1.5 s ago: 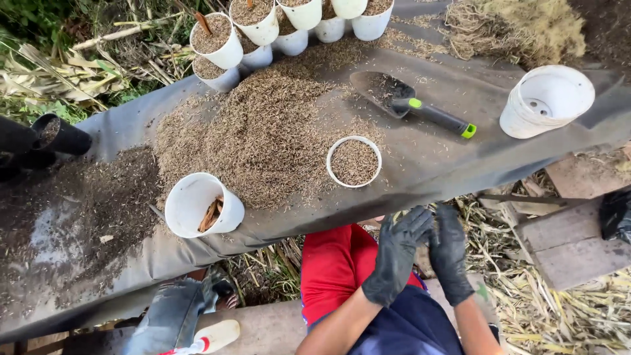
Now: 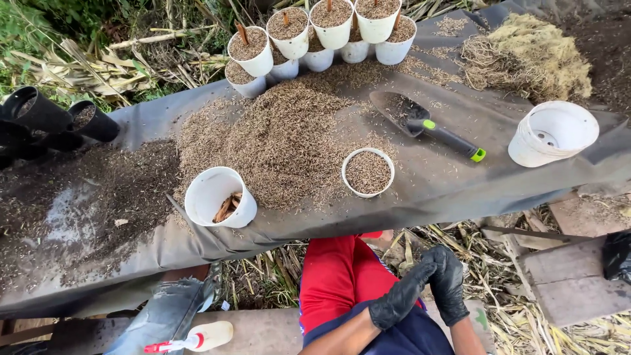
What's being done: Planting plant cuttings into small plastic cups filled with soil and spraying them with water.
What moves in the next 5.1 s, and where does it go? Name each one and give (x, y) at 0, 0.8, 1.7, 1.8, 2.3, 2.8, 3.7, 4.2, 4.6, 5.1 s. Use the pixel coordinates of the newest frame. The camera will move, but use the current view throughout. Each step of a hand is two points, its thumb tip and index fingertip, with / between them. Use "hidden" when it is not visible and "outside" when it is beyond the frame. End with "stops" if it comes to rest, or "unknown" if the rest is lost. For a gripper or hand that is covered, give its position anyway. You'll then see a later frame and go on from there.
left hand: (430, 268)/(439, 255) (417, 263)/(423, 245) (404, 258)/(419, 236) (402, 260)/(420, 237) (369, 251)/(398, 218) (351, 260)/(384, 215) (404, 264)/(407, 231) (405, 270)/(412, 235) (398, 267)/(403, 229) (386, 275)/(416, 235)
right hand: (433, 253)/(424, 255) (423, 251)/(422, 236) (409, 267)/(408, 264) (409, 266)/(407, 269) (401, 261)/(402, 264) (397, 244)/(399, 246) (396, 254)/(395, 244) (407, 249)/(403, 237) (399, 249)/(407, 229) (392, 268)/(392, 256)

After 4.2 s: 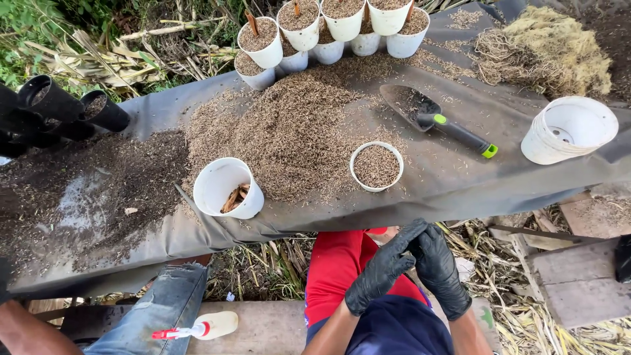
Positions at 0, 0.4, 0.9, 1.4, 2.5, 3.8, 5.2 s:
left hand: (414, 259)/(422, 226) (407, 256)/(413, 219) (395, 263)/(425, 226) (381, 247)/(395, 230) (393, 196)/(386, 154) (357, 197)/(353, 168) (192, 188)/(192, 176)
right hand: (414, 242)/(411, 229) (407, 240)/(416, 221) (399, 260)/(399, 248) (401, 259)/(397, 237) (415, 233)/(417, 224) (418, 227)/(415, 221) (405, 241)/(403, 232)

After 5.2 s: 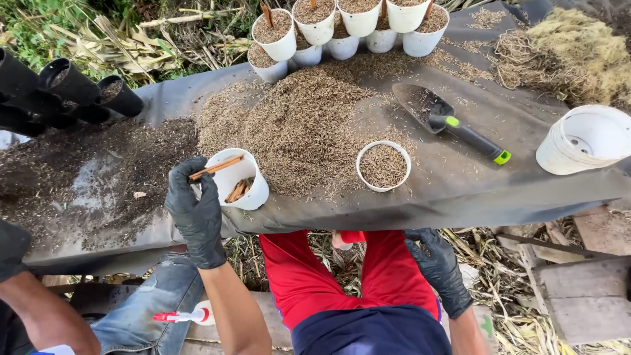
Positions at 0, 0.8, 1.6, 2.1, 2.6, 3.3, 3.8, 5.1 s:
brown stick-like plant cutting: hidden hidden hidden (218, 189) (288, 208) (388, 203) (395, 189) (406, 153)
left hand: (198, 175)/(199, 163) (271, 190)/(257, 184) (243, 166)/(240, 168) (193, 144)/(196, 142) (261, 163)/(262, 155) (343, 192)/(352, 183) (387, 214)/(385, 207) (387, 184)/(360, 148)
right hand: (409, 243)/(407, 233) (396, 241)/(395, 234) (393, 245)/(393, 237) (393, 245)/(393, 238) (381, 239)/(380, 231) (376, 210)/(382, 205) (392, 198)/(401, 191) (396, 150)/(399, 149)

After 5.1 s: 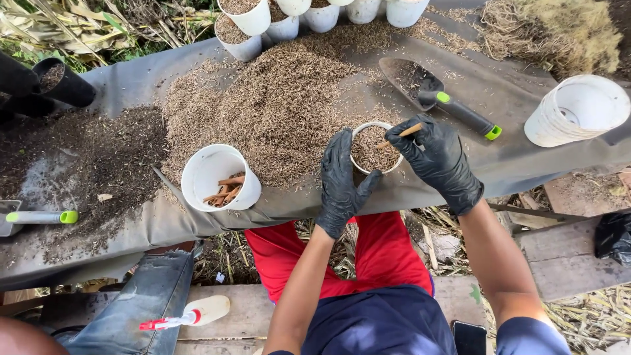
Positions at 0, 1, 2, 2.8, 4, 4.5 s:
brown stick-like plant cutting: (401, 135) (391, 133) (381, 132) (386, 131) (383, 142) (378, 138)
right hand: (390, 132)/(394, 131) (382, 134)/(387, 134) (374, 137)/(379, 135) (378, 137)/(382, 131) (372, 152)/(382, 146) (370, 147)/(387, 140)

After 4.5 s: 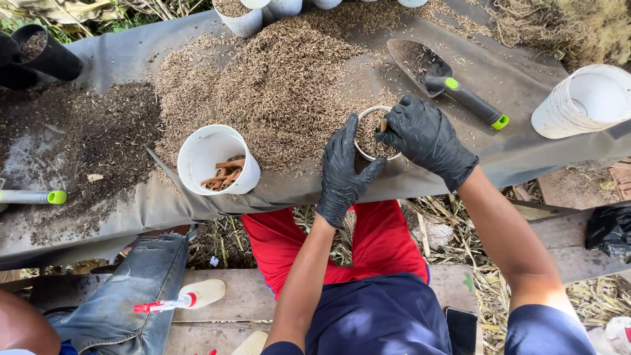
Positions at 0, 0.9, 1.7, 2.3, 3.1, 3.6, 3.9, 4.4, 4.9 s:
black garden trowel with green accents: (449, 83) (449, 83) (449, 83) (449, 83) (449, 83) (449, 83) (447, 85) (450, 84) (475, 58)
left hand: (386, 158)/(353, 117) (375, 164)/(364, 128) (381, 157)/(377, 122) (379, 160)/(373, 128) (376, 169)/(372, 130) (375, 171)/(369, 130) (372, 166)/(355, 126) (368, 165)/(347, 127) (383, 158)/(362, 115)
right hand: (374, 135)/(391, 128) (385, 168)/(388, 145) (385, 164)/(386, 131) (386, 170)/(389, 145) (388, 169)/(384, 131) (418, 138)/(421, 111) (462, 99)/(468, 86) (472, 87)/(475, 88) (467, 76)/(467, 79)

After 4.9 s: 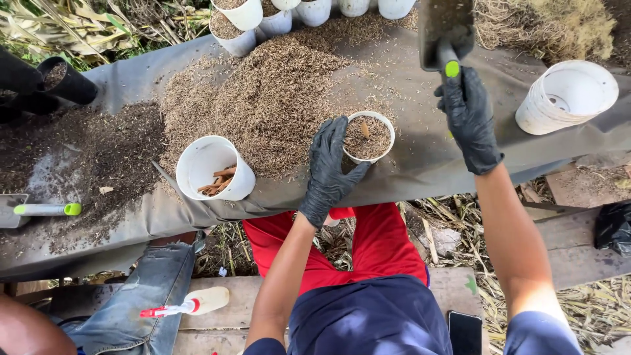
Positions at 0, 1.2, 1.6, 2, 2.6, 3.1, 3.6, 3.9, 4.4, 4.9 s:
black garden trowel with green accents: (451, 61) (381, 70) (400, 69) (405, 74) (415, 84) (421, 96) (421, 108) (424, 101) (422, 78) (437, 91)
left hand: (370, 160)/(346, 120) (377, 157)/(346, 119) (377, 158)/(347, 120) (381, 161)/(348, 120) (384, 159)/(348, 122) (379, 160)/(352, 119) (380, 158)/(351, 120) (381, 157)/(351, 121) (379, 160)/(349, 123) (378, 162)/(355, 124)
right hand: (444, 78)/(446, 81) (365, 95)/(368, 73) (379, 95)/(386, 65) (381, 95)/(398, 65) (388, 103)/(399, 80) (392, 114)/(406, 89) (387, 122)/(400, 98) (397, 112)/(406, 92) (393, 102)/(398, 81) (406, 108)/(415, 85)

